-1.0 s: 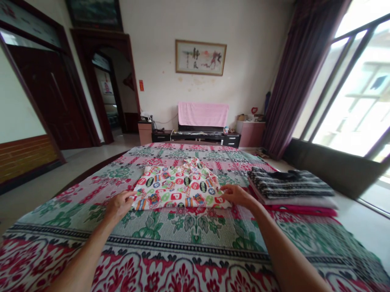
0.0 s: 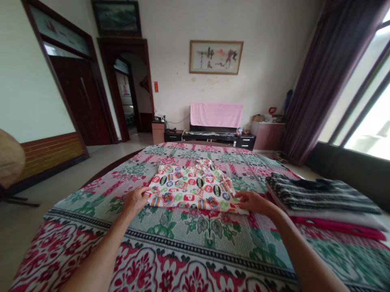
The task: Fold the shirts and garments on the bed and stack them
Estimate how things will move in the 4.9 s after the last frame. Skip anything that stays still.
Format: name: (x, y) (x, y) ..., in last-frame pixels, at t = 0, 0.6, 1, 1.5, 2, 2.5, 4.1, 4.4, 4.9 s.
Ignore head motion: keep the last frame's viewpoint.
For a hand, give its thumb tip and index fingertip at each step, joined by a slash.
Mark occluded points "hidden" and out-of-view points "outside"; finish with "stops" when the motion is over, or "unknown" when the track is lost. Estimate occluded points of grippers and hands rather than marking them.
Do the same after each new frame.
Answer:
white garment with colorful cartoon print: (193, 187) (196, 187) (195, 187) (196, 187) (193, 186) (193, 189) (189, 194) (191, 195) (192, 191)
left hand: (145, 194)/(151, 189) (147, 191)/(151, 187) (159, 191)/(161, 189) (167, 189)/(167, 193) (174, 194)/(174, 187) (165, 173)/(164, 169) (166, 188)/(164, 182) (163, 182)/(163, 185) (158, 174)/(161, 171)
right hand: (240, 205)/(234, 199) (238, 197)/(234, 193) (202, 211)/(195, 209) (203, 210)/(198, 211) (205, 204)/(202, 191) (216, 176)/(215, 171) (208, 168)/(211, 171) (212, 171)/(212, 172) (222, 150)/(223, 150)

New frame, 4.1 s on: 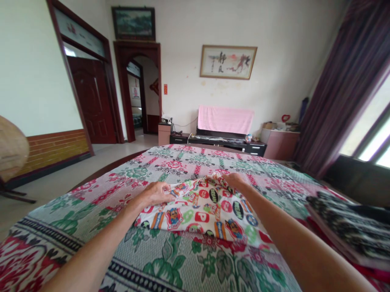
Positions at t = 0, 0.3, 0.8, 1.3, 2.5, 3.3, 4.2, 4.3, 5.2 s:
left hand: (171, 199)/(169, 191) (168, 192)/(167, 195) (163, 181)/(166, 176) (161, 189)/(168, 188) (158, 197)/(165, 198) (158, 191)/(163, 192) (163, 184)/(155, 193) (162, 183)/(155, 193) (161, 182)/(162, 180)
right hand: (222, 177)/(227, 181) (227, 181)/(228, 182) (245, 155)/(245, 156) (244, 184)/(244, 186) (247, 219)/(247, 220) (251, 217)/(254, 218) (208, 209)/(203, 205) stops

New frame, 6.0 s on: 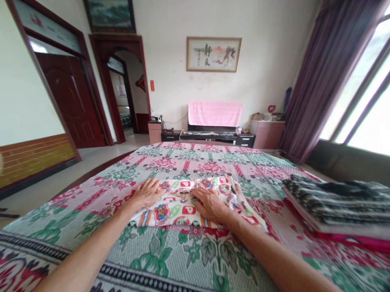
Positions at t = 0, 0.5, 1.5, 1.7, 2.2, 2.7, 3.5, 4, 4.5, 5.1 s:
white garment with colorful cartoon print: (190, 203) (190, 203) (191, 202) (191, 202) (192, 204) (192, 204) (196, 205) (197, 204) (203, 206) (206, 203)
left hand: (164, 189)/(160, 181) (164, 190)/(159, 181) (222, 211)/(223, 215) (219, 208)/(221, 215) (218, 212)/(218, 221) (220, 205)/(219, 209) (209, 207)/(199, 191) (143, 207)/(133, 206) (142, 204)/(141, 204) (164, 203)/(165, 197)
right hand: (196, 203)/(189, 197) (222, 174)/(216, 170) (234, 181)/(232, 179) (232, 181)/(231, 178) (234, 179)/(231, 180) (235, 175)/(231, 173) (225, 186)/(223, 180) (178, 181)/(172, 179) (154, 181)/(149, 186) (165, 181)/(165, 184)

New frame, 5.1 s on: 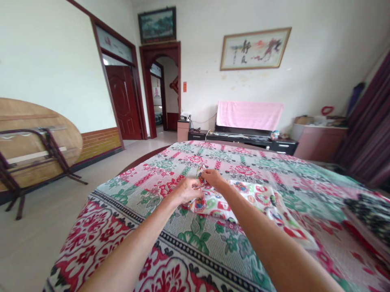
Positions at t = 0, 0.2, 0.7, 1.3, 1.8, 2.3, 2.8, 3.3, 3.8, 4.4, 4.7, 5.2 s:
white garment with colorful cartoon print: (243, 204) (247, 204) (250, 205) (252, 207) (251, 207) (249, 207) (234, 201) (250, 206) (254, 209) (255, 209) (253, 207) (249, 200)
left hand: (203, 195)/(201, 191) (213, 199)/(215, 190) (238, 213)/(240, 211) (243, 208)/(241, 207) (218, 201)/(208, 210) (217, 207)/(210, 209) (208, 186)/(206, 185) (244, 191)/(242, 192) (246, 194)/(246, 194) (257, 218)/(258, 205) (273, 243)/(272, 224) (246, 206)/(251, 209)
right hand: (200, 176)/(201, 179) (212, 176)/(210, 177) (233, 184)/(232, 180) (238, 187)/(237, 177) (231, 191)/(229, 192) (221, 181)/(215, 174) (215, 170)/(213, 171) (236, 169)/(233, 175) (262, 196)/(258, 193) (264, 199)/(268, 186) (266, 190)/(263, 183) (264, 190)/(259, 184)

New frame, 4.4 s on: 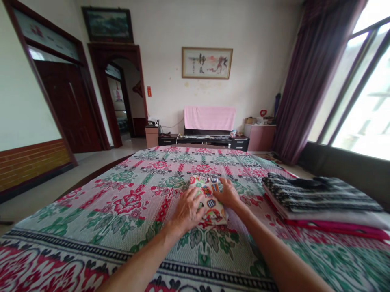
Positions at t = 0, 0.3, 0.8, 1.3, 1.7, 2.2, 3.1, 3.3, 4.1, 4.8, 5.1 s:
white garment with colorful cartoon print: (208, 200) (206, 199) (203, 194) (190, 202) (191, 203) stops
left hand: (206, 208)/(208, 196) (217, 225)/(217, 210) (197, 200)/(202, 202) (164, 199)/(174, 200) (180, 194)/(183, 188) (184, 197)/(184, 192) (188, 194)/(183, 192) (189, 193)/(184, 191) (192, 200)/(190, 189) (195, 201)/(193, 189) (196, 201)/(193, 188)
right hand: (215, 190)/(218, 178) (216, 182)/(215, 177) (215, 182)/(212, 178) (217, 205)/(215, 205) (210, 186)/(216, 197) (208, 192)/(216, 201) (210, 197)/(214, 205) (210, 197)/(215, 205) (209, 199)/(217, 207) (211, 194)/(211, 192) (212, 195)/(207, 189)

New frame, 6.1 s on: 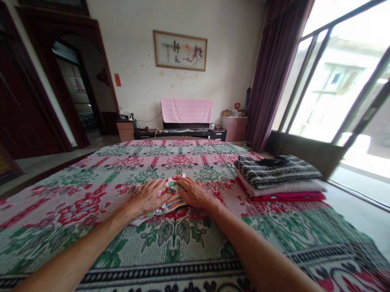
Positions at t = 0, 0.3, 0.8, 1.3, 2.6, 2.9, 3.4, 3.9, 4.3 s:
white garment with colorful cartoon print: (161, 200) (161, 200) (161, 200) (161, 197) (161, 197) (160, 197) (164, 194) (175, 187) (172, 189)
left hand: (169, 195)/(166, 181) (165, 190)/(161, 178) (163, 192)/(157, 180) unknown
right hand: (180, 190)/(173, 183) (180, 192)/(175, 184) (180, 194)/(176, 182) (196, 176)/(191, 177) (188, 189)/(192, 194) (183, 189)/(189, 194) (184, 186)/(185, 188) (193, 179)/(194, 175) (197, 179)/(199, 183)

